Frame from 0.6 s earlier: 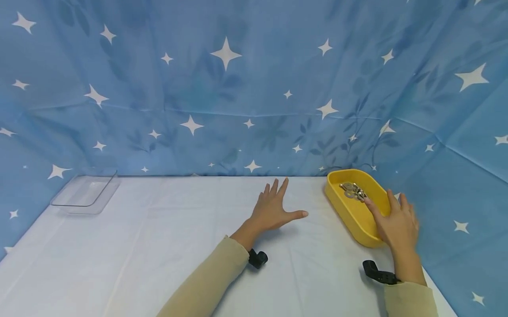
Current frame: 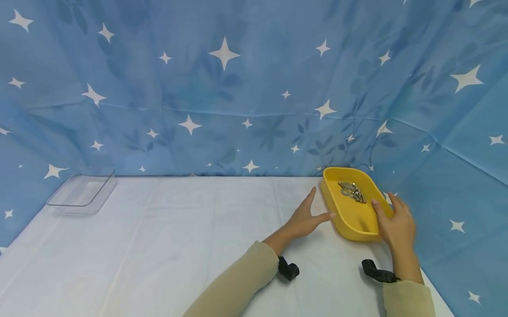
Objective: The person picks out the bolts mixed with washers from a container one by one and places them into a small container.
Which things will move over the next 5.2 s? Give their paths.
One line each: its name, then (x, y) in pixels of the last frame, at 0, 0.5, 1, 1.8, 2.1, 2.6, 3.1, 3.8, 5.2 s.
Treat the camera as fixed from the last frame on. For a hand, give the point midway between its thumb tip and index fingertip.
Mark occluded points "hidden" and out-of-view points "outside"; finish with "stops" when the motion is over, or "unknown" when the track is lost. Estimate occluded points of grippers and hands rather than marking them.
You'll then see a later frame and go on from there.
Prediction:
yellow plastic tray: (356, 204) (357, 204) (345, 204) (316, 205) (301, 204) (278, 203) (252, 202) (225, 202) (223, 203)
left hand: (329, 199) (342, 206) (328, 207) (296, 207) (281, 205) (255, 204) (228, 203) (197, 202) (214, 174)
right hand: (388, 196) (389, 204) (377, 201) (346, 200) (332, 200) (308, 201) (282, 200) (255, 199) (253, 197)

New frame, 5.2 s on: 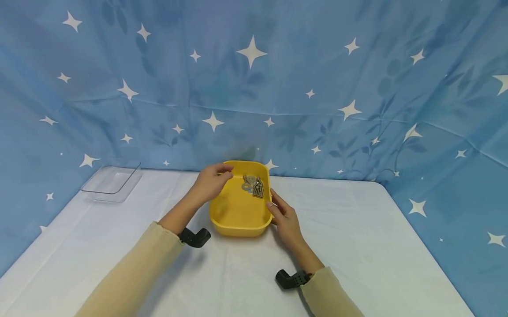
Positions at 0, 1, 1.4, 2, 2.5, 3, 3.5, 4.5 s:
silver bolt: hidden hidden hidden hidden (247, 178) (249, 177) (250, 175) (208, 161)
left hand: (235, 171) (244, 176) (247, 175) (249, 179) (251, 180) (253, 180) (255, 178) (213, 162)

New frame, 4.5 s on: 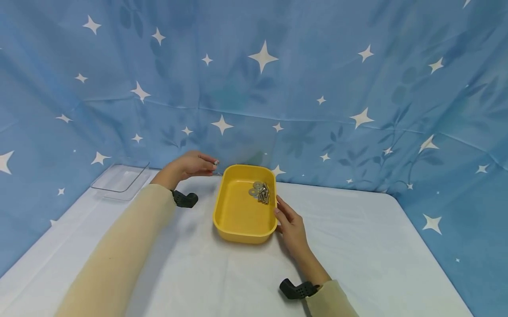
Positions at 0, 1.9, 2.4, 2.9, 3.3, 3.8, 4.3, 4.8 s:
small clear plastic container: (121, 180) (121, 180) (121, 180) (121, 180) (127, 179) (135, 184) (149, 187) (166, 187)
silver bolt: (216, 164) (135, 173) hidden hidden hidden hidden hidden hidden
left hand: (220, 165) (136, 176) unknown

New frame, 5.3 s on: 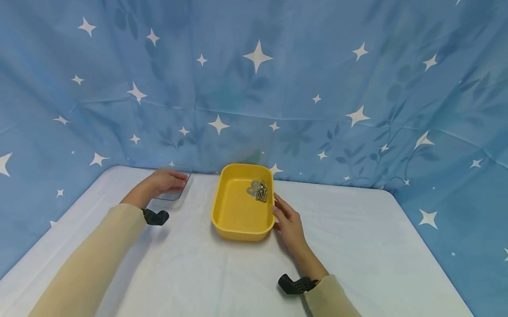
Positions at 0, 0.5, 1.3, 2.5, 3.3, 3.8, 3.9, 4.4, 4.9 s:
left hand: (189, 180) (213, 164) (262, 176) (267, 189) (268, 191) (268, 190) (268, 191) (271, 194) (272, 193)

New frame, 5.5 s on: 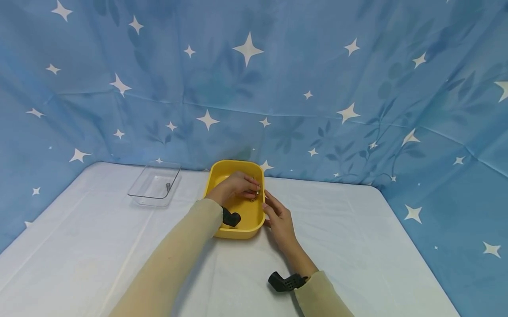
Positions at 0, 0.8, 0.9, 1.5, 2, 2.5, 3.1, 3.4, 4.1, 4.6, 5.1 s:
silver bolt: (257, 191) (258, 186) (257, 185) (240, 177) (213, 168) (185, 167) (170, 176) (172, 179) hidden hidden hidden
left hand: (263, 189) (263, 185) (262, 185) (245, 176) (218, 168) (191, 165) (175, 174) (176, 179) (175, 181) (175, 175) (190, 165)

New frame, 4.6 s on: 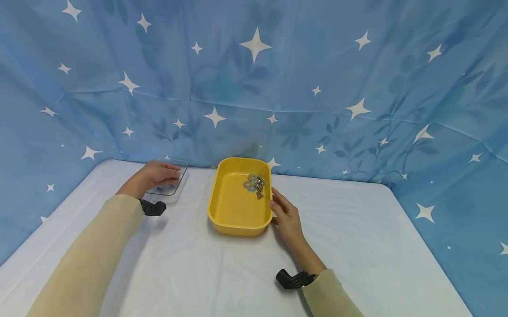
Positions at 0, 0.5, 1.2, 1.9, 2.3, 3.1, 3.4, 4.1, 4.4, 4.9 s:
left hand: (183, 172) (198, 163) (234, 164) (261, 182) (263, 188) (262, 190) (264, 190) (265, 187) stops

